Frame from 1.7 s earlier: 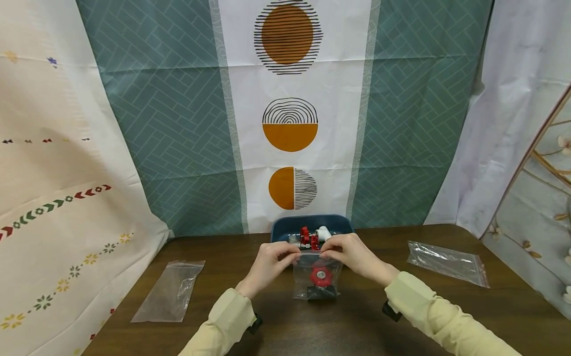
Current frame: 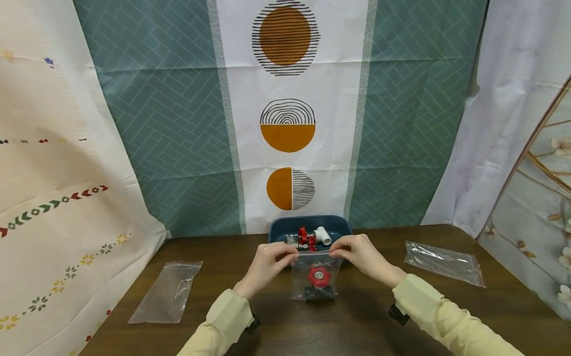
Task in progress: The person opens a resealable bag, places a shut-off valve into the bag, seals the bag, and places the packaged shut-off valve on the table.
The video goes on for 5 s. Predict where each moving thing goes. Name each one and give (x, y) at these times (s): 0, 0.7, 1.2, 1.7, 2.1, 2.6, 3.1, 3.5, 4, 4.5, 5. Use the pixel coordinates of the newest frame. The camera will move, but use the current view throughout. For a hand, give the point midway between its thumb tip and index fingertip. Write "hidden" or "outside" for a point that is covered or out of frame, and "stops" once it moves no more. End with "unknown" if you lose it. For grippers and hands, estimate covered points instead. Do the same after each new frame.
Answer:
clear bag containing a black valve with red handwheel: (316, 279) (315, 278) (316, 278) (316, 278) (316, 278) (315, 278) (316, 278) (316, 277) (322, 281) (334, 282) (347, 278)
left hand: (295, 258) (296, 258) (295, 258) (297, 257) (301, 260) (304, 263) (305, 263) (304, 263) (307, 265) (308, 265) (294, 264)
right hand: (328, 255) (330, 253) (335, 255) (335, 256) (334, 255) (332, 253) (326, 254) (322, 258) (326, 260) (337, 257) (349, 254)

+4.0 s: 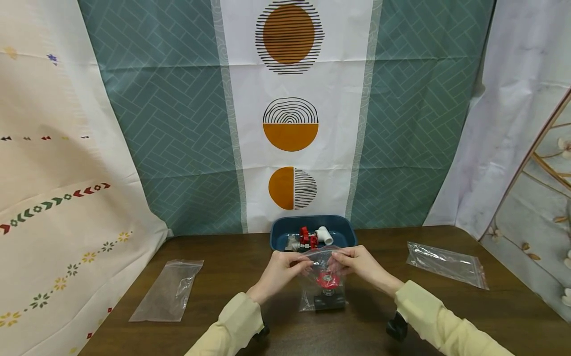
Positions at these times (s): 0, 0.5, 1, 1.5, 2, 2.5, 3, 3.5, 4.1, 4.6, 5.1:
clear bag containing a black valve with red handwheel: (324, 281) (336, 282) (349, 279) (359, 279) (369, 279) (376, 280) (380, 284) (382, 286) (382, 288) stops
left hand: (309, 265) (311, 266) (296, 264) (268, 259) (235, 257) (210, 255) (189, 265) (174, 271) (177, 274) (178, 273) (180, 269)
right hand: (328, 260) (339, 257) (352, 254) (360, 254) (369, 255) (374, 257) (378, 261) (379, 265) (377, 267) stops

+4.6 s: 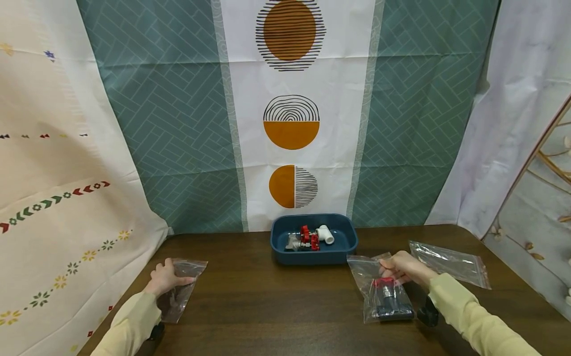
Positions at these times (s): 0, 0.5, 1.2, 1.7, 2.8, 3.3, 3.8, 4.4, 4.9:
clear resealable bag: (177, 291) (180, 289) (183, 282) (192, 274) (224, 263) (239, 261) (262, 261) (289, 271) (294, 274)
left hand: (178, 272) (180, 268) (171, 253) (181, 241) (217, 228) (234, 225) (255, 225) (284, 234) (290, 235)
right hand: (377, 269) (376, 269) (376, 268) (378, 262) (373, 237) (360, 231) (340, 229) (323, 226) (317, 235)

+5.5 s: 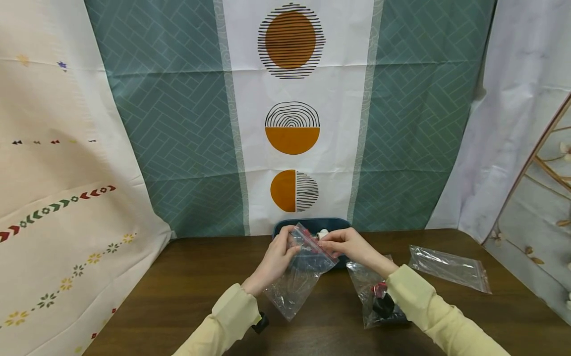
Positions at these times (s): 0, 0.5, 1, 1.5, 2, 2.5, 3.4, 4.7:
clear resealable bag: (299, 272) (300, 272) (302, 269) (309, 275) (318, 268) (324, 269) (325, 264) (319, 273)
left hand: (296, 237) (296, 239) (300, 235) (313, 251) (315, 264) (325, 275) (306, 250) (304, 262)
right hand: (318, 245) (317, 245) (318, 244) (318, 245) (321, 236) (319, 231) (325, 235) (317, 239)

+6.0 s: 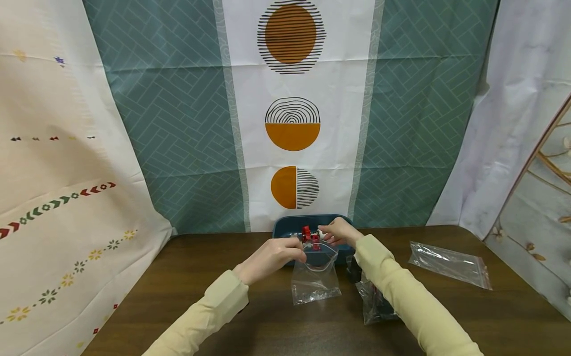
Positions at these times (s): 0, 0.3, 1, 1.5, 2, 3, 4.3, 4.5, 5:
silver shut-off valve with red handwheel: (304, 245) (304, 245) (304, 245) (304, 245) (304, 245) (303, 243) (305, 219) (308, 215) (313, 211)
right hand: (319, 231) (318, 232) (309, 240) (313, 241) (314, 241) (302, 239) (307, 213) (310, 210) (317, 204)

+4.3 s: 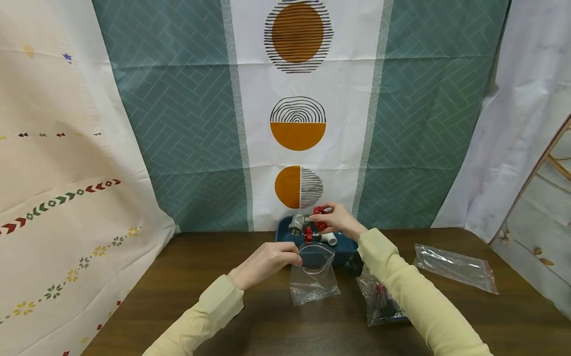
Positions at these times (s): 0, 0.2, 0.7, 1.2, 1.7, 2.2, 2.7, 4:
silver shut-off valve with red handwheel: (309, 220) (312, 215) (318, 211) (322, 209) (328, 219) (331, 234) (330, 242) (324, 262)
right hand: (312, 213) (315, 210) (322, 204) (327, 204) (335, 212) (334, 227) (332, 239) (321, 262)

